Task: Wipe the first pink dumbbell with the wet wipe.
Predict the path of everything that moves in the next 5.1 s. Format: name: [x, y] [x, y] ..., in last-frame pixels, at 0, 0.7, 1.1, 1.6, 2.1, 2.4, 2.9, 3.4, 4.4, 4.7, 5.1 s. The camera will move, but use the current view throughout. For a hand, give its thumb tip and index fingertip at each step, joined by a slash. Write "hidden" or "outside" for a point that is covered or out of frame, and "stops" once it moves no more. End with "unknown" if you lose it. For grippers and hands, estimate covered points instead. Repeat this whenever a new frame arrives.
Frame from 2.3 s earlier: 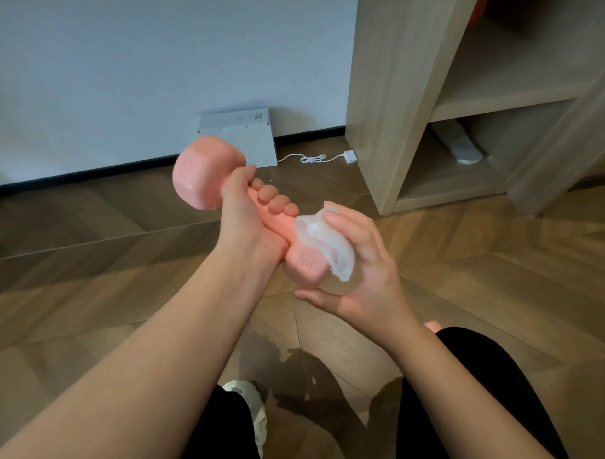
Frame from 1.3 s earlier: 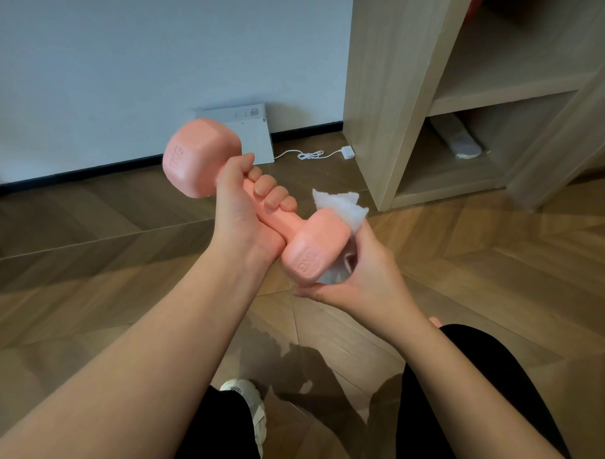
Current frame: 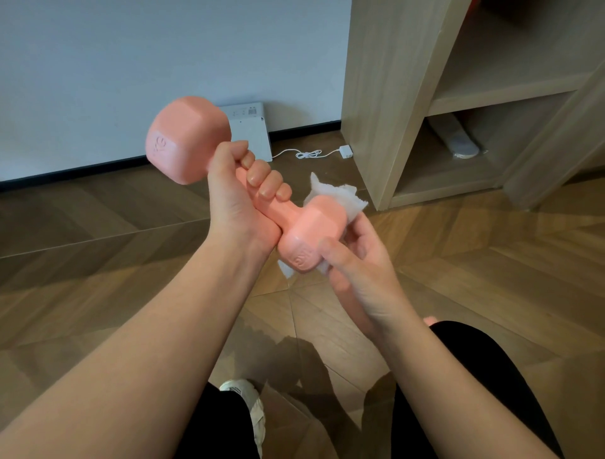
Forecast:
pink dumbbell: [257, 192] [258, 191] [259, 196] [265, 210] [266, 214] [271, 216] [284, 205] [269, 215] [253, 216] [253, 213] [255, 207]
white wet wipe: [338, 199] [329, 197] [331, 214] [315, 238] [310, 250] [311, 259] [316, 252] [303, 257] [287, 251] [297, 251] [301, 238]
left hand: [253, 147]/[245, 169] [256, 143]/[246, 169] [261, 150]/[249, 169] [278, 165]/[263, 184] [287, 169]/[271, 187] [298, 173]/[281, 192] [286, 171]/[299, 175] [283, 167]/[288, 174] [276, 162]/[259, 185] [280, 165]/[255, 188] [268, 163]/[242, 188]
right hand: [309, 246]/[318, 204] [305, 251]/[304, 211] [313, 254]/[321, 207] [294, 293]/[301, 232] [287, 308]/[297, 250] [283, 315]/[289, 259] [296, 291]/[303, 250] [285, 300]/[286, 258] [285, 296]/[279, 253] [292, 256]/[281, 248] [284, 320]/[285, 242]

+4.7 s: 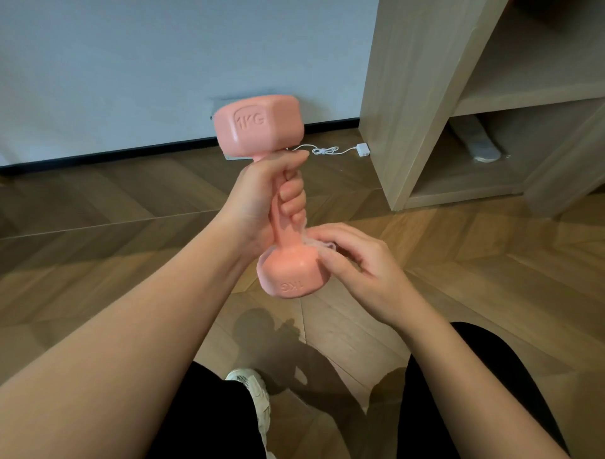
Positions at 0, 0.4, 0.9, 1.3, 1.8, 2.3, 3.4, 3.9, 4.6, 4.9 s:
pink dumbbell: [279, 203] [283, 197] [287, 192] [276, 207] [276, 202] [296, 196] [302, 194] [301, 199] [302, 197] [309, 198]
white wet wipe: [320, 243] [325, 231] [335, 215] [314, 237] [325, 225] [335, 218] [300, 273] [356, 223] [358, 215] [352, 214]
left hand: [308, 157]/[283, 178] [299, 153]/[272, 177] [302, 142]/[293, 159] [290, 152]/[275, 174] [292, 147]/[267, 168] [312, 144]/[285, 168] [323, 146]/[290, 168] [317, 145]/[286, 168] [311, 142]/[285, 165] [322, 145]/[290, 170]
right hand: [315, 249]/[303, 240] [304, 310]/[308, 234] [301, 285]/[322, 217] [287, 307]/[305, 235] [339, 227]/[312, 227] [360, 209]/[333, 222] [343, 212]/[299, 228] [379, 211]/[347, 231] [390, 199]/[349, 220] [370, 210]/[339, 227]

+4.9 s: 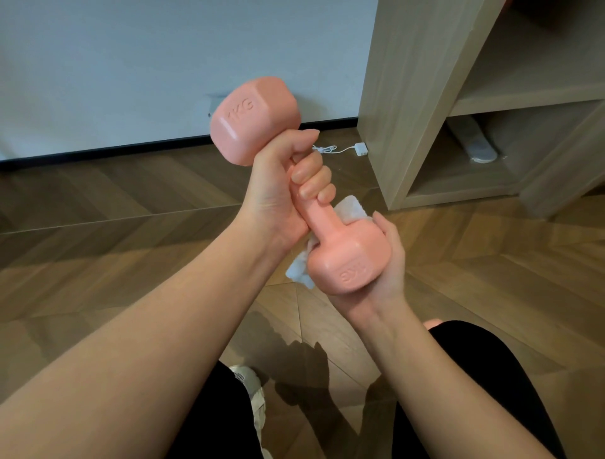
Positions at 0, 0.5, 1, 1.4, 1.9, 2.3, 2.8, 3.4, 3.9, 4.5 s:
pink dumbbell: [305, 194] [321, 214] [306, 207] [301, 180] [321, 188] [315, 187] [324, 218] [302, 192] [279, 221] [291, 254]
white wet wipe: [348, 211] [369, 222] [358, 219] [309, 263] [367, 207] [366, 203] [376, 226] [318, 278] [384, 219] [342, 167]
left hand: [319, 141]/[286, 165] [331, 170]/[325, 186] [306, 152]/[294, 175] [297, 129]/[280, 152] [331, 137]/[308, 157] [325, 133]/[299, 157] [325, 164]/[321, 182] [313, 140]/[291, 168] [312, 194]/[293, 200] [330, 230]/[320, 243]
right hand: [366, 207]/[335, 224] [405, 213]/[364, 227] [402, 202]/[352, 219] [351, 213]/[328, 219] [399, 205]/[371, 221] [401, 197]/[359, 212] [415, 216]/[368, 224] [359, 204]/[316, 220] [402, 203]/[381, 197] [381, 203]/[353, 175]

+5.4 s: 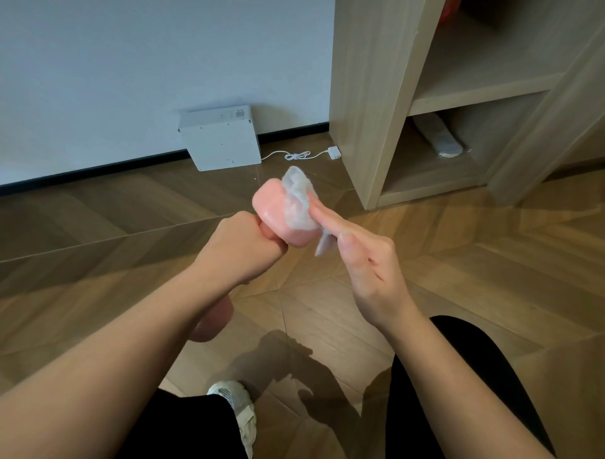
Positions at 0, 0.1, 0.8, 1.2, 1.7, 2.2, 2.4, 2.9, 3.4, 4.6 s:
pink dumbbell: [248, 262] [245, 258] [255, 261] [255, 255] [255, 259] [247, 263] [252, 267] [251, 272] [284, 286] [230, 244]
white wet wipe: [301, 203] [312, 208] [311, 200] [335, 208] [326, 222] [300, 233] [304, 241] [312, 252] [314, 217] [295, 172]
left hand: [276, 237]/[265, 256] [276, 233]/[263, 250] [282, 243]/[273, 253] [295, 236]/[280, 248] [289, 244]/[279, 256] [285, 246]/[269, 254] [289, 252]/[275, 258] [290, 260]/[278, 268] [300, 253]/[303, 255] [269, 186]/[276, 212]
right hand: [337, 226]/[312, 204] [340, 226]/[318, 201] [345, 223]/[321, 199] [348, 212]/[336, 217] [332, 213]/[328, 196] [308, 226]/[296, 206] [314, 233]/[293, 219] [315, 245]/[297, 230] [329, 217]/[314, 196] [250, 100]/[234, 117]

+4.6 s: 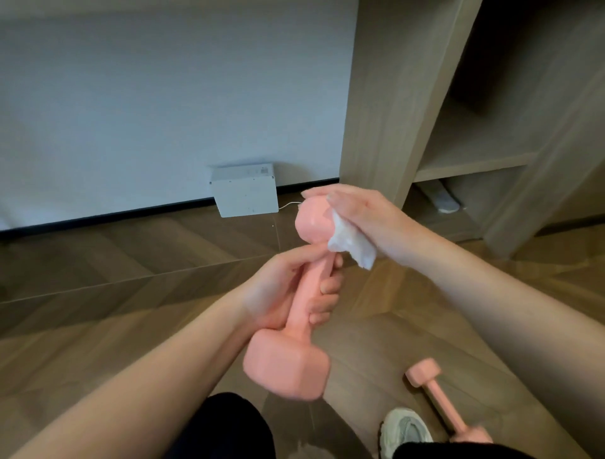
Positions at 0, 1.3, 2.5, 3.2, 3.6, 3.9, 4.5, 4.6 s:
pink dumbbell: [305, 292] [295, 332] [285, 325] [282, 318] [288, 312] [288, 318] [280, 316] [281, 316]
white wet wipe: [351, 240] [292, 267] [302, 258] [304, 258] [300, 249] [280, 250] [291, 245] [284, 245]
left hand: [334, 250]/[341, 269] [315, 308]/[313, 305] [303, 300]/[296, 297] [286, 280]/[298, 284] [281, 270]/[304, 277] [285, 275]/[304, 280] [250, 253]/[294, 285] [249, 256]/[299, 280]
right hand: [327, 194]/[305, 199] [310, 272]/[285, 257] [304, 243]/[295, 241] [300, 250]/[289, 249] [288, 267]/[290, 226] [290, 259]/[279, 249] [304, 247]/[287, 238] [299, 249]/[281, 241]

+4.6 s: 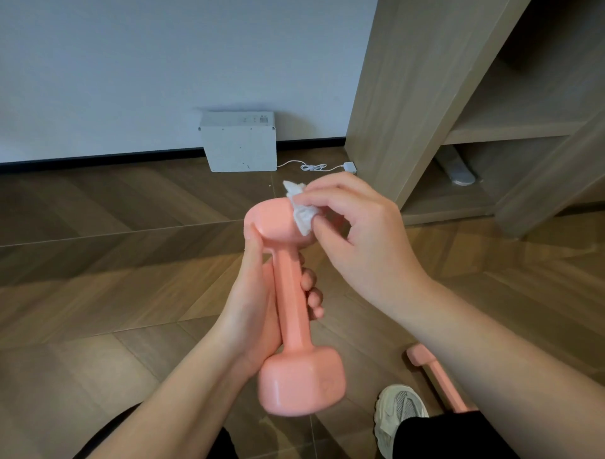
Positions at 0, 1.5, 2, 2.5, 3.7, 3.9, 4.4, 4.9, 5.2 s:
pink dumbbell: [292, 300] [286, 309] [289, 311] [285, 312] [273, 309] [273, 309] [296, 274] [222, 243] [217, 252]
white wet wipe: [302, 208] [286, 224] [296, 220] [306, 218] [332, 239] [327, 240] [315, 243] [303, 247] [295, 249]
left hand: [253, 219]/[316, 255] [248, 231]/[310, 262] [242, 223]/[308, 269] [241, 230]/[296, 270] [252, 217]/[299, 289] [281, 224]/[302, 295] [282, 238]/[285, 254] [226, 194]/[221, 226] [231, 213]/[215, 238]
right hand: [322, 214]/[298, 201] [305, 231]/[292, 225] [311, 226]/[299, 226] [318, 225]/[311, 222] [330, 236]/[313, 222] [310, 219]/[296, 236] [322, 246]/[327, 251] [292, 241]/[281, 236] [297, 256]/[283, 234]

